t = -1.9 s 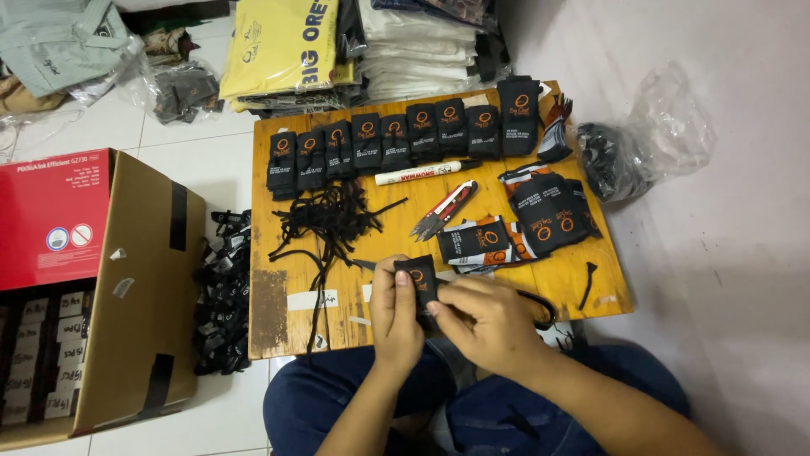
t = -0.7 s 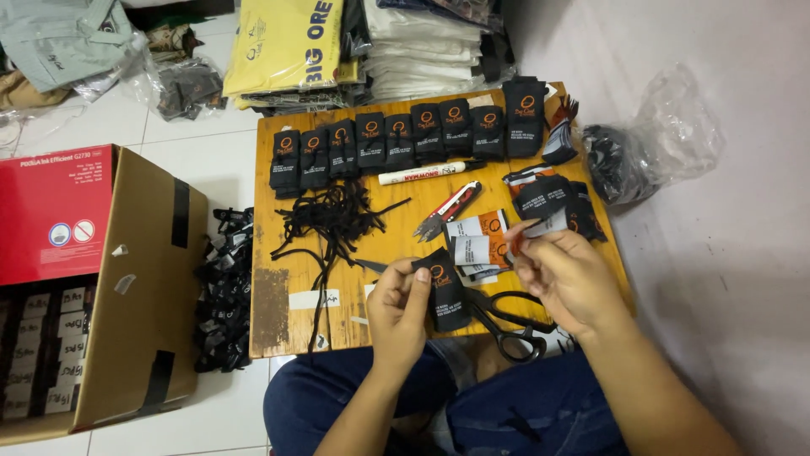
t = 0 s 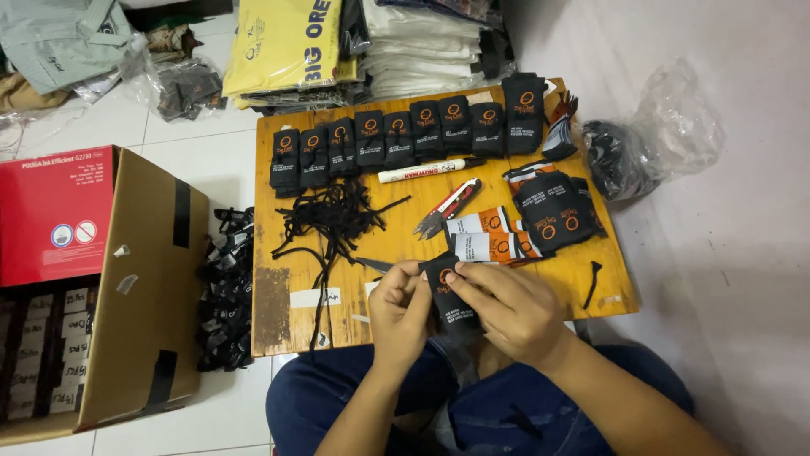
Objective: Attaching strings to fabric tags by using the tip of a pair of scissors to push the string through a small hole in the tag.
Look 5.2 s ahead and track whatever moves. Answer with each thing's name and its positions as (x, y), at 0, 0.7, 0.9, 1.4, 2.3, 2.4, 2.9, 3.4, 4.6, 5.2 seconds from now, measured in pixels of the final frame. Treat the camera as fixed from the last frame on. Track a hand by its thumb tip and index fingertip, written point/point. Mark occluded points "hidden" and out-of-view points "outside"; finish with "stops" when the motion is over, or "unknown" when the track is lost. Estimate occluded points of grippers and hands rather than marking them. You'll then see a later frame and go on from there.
stack of black fabric tags: (449, 298) (431, 287) (424, 285) (416, 288) (445, 293) (445, 295) (444, 294) (443, 291) (441, 285) (419, 280)
black fabric tag with orange logo: (449, 286) (431, 287) (424, 285) (416, 288) (445, 296) (445, 297) hidden hidden hidden hidden
black fabric tag with orange logo: (487, 247) (487, 247) (487, 247) (487, 260) (465, 253) (466, 258) (447, 284) (442, 286) (441, 282) (419, 280)
left hand: (428, 277)/(438, 273) (412, 270)/(420, 264) (400, 265)/(409, 259) (392, 268)/(405, 261) (423, 271)/(432, 264) (425, 271)/(433, 264) (428, 277)/(436, 271) (433, 276)/(439, 271) (434, 277)/(442, 264) (394, 266)/(406, 259)
right hand: (472, 287)/(446, 279) (475, 290)/(437, 291) (477, 296)/(460, 306) (497, 260)/(481, 253) (480, 271)/(465, 254) (485, 264)/(464, 262) (453, 295)/(445, 284) (454, 283)/(453, 268) (449, 285)/(443, 267) (444, 332)/(468, 324)

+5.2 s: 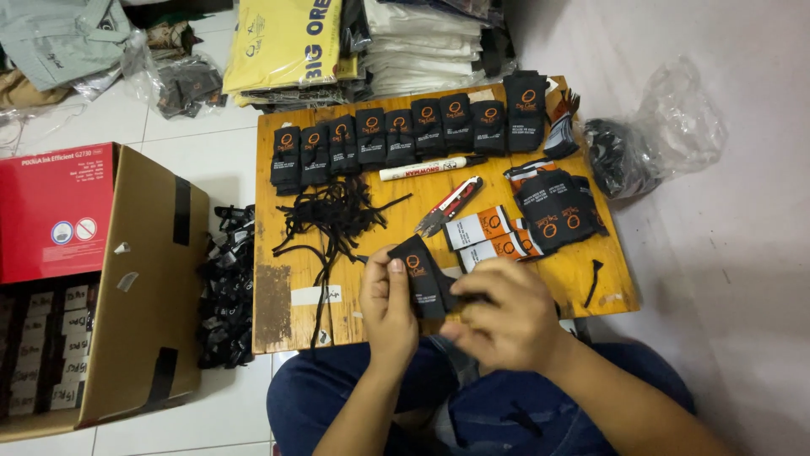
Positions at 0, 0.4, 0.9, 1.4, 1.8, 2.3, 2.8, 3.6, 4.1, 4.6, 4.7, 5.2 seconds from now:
stack of black fabric tags: (420, 277) (439, 290) (464, 304) (491, 340) (505, 349) (522, 322) (489, 266) (479, 273) stops
black fabric tag with orange logo: (420, 277) (439, 290) hidden hidden hidden hidden hidden hidden hidden hidden hidden hidden
left hand: (394, 263)/(407, 256) (412, 269)/(428, 264) (463, 286)/(462, 269) (519, 328)/(514, 320) (519, 378)/(512, 353) (534, 348)/(537, 309) (498, 271)/(514, 283) (484, 276)/(507, 280) (478, 275)/(501, 273) (473, 275)/(497, 260) (476, 276)/(501, 269) (482, 273)/(505, 272)
right hand: (445, 328)/(468, 321) (445, 325)/(456, 292) (490, 377)/(491, 299) (494, 392)/(477, 294) (527, 412)/(486, 283) (513, 323)/(503, 273) (509, 267)/(520, 246) (502, 264)/(505, 275) (500, 277)/(504, 294) (503, 275)/(508, 299) (502, 277)/(503, 293) (510, 287)/(502, 287)

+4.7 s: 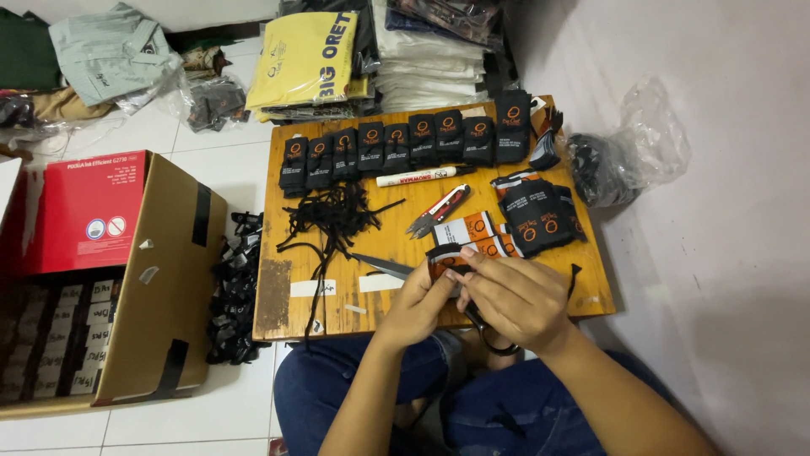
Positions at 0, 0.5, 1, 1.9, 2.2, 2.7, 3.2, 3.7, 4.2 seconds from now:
right hand: (464, 268)/(464, 282) (471, 278)/(466, 278) (482, 268)/(461, 263) (471, 269)/(457, 274) (478, 265)/(451, 257) (481, 270)/(459, 275) (470, 270)/(461, 282) stops

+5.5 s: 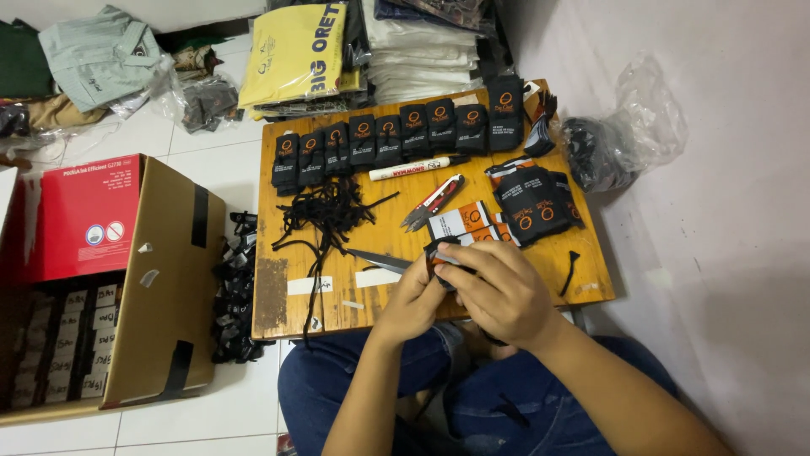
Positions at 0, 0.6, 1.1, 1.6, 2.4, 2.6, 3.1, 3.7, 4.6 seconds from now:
stack of black fabric tags: (442, 258) (441, 259) (443, 257) (444, 256) (445, 261) (465, 279) (479, 291) (475, 263) (468, 268)
left hand: (446, 271)/(465, 261) (440, 270)/(459, 254) (448, 269)/(467, 252) (446, 266)/(468, 248) (447, 276)/(463, 264) (472, 297)/(482, 302) (461, 271)/(490, 281) (472, 279)/(469, 267) (451, 258)/(466, 250)
right hand: (448, 271)/(438, 270) (449, 291)/(434, 285) (450, 286)/(432, 276) (457, 262)/(434, 256) (463, 270)/(446, 254) (455, 286)/(462, 229) (479, 290)/(483, 264) (499, 263)/(470, 249) (478, 267)/(459, 258)

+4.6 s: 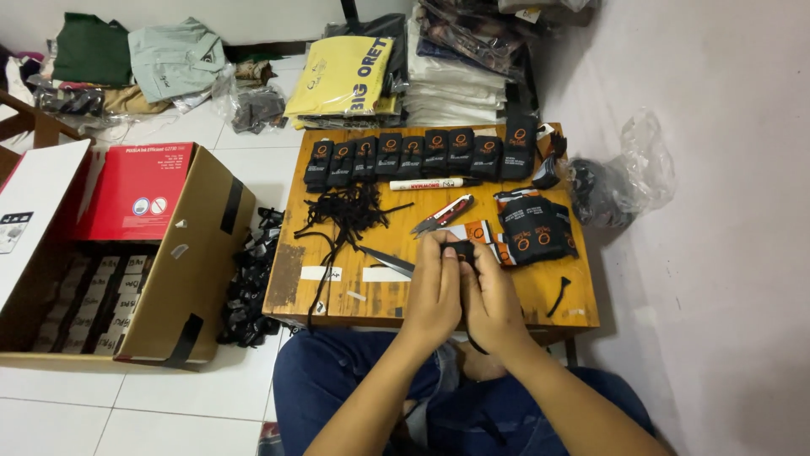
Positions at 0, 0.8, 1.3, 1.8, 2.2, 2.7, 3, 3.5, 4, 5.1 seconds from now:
stack of black fabric tags: (458, 260) (450, 261) (459, 258) (446, 268) (454, 273) (457, 268) (441, 285) (413, 319) (435, 280) (408, 298)
large black-handled scissors: (401, 266) (401, 266) (401, 266) (401, 266) (401, 266) (401, 266) (401, 266) (406, 272) (441, 239) (456, 245)
short black string: hidden hidden hidden hidden (308, 294) (302, 277) (266, 255) (334, 257) (360, 270) (433, 299)
left hand: (444, 248)/(459, 244) (439, 260)/(453, 252) (466, 266)/(458, 257) (438, 258)/(436, 261) (396, 273)/(400, 272) (300, 283)/(302, 285) (261, 260)/(270, 263) (333, 260)/(338, 261) (360, 291)/(361, 294) (405, 303)/(400, 297)
right hand: (467, 259)/(451, 250) (465, 261)/(455, 229) (472, 257)/(469, 222) (454, 267)/(458, 252) (461, 263)/(464, 249) (470, 258)/(470, 248) (445, 275)/(443, 267) (416, 315)/(413, 311) (437, 271)/(426, 254) (455, 298)/(450, 297)

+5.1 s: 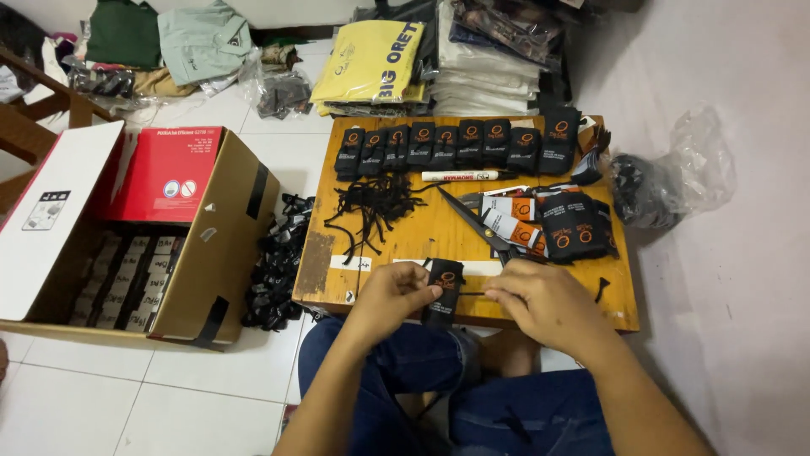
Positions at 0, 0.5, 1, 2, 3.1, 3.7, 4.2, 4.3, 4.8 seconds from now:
stack of black fabric tags: (442, 291) (452, 292) (446, 291) (462, 286) (459, 292) stops
short black string: (471, 294) (458, 276) (458, 305) (451, 290) stops
left hand: (439, 297)/(433, 290) (451, 289)/(456, 277) (426, 267)/(420, 269) (462, 295)/(460, 290) (455, 294)/(452, 292) (451, 296)/(451, 298) (455, 294)/(454, 293) (454, 294)/(454, 295) (447, 293)/(452, 298)
right hand: (492, 294)/(487, 292) (461, 298)/(462, 300) (462, 297)/(466, 297) (461, 298)/(456, 264) (473, 277)/(461, 283) (460, 290)/(453, 289) (462, 290)/(470, 299) (462, 291)/(468, 292) (463, 290)/(458, 300)

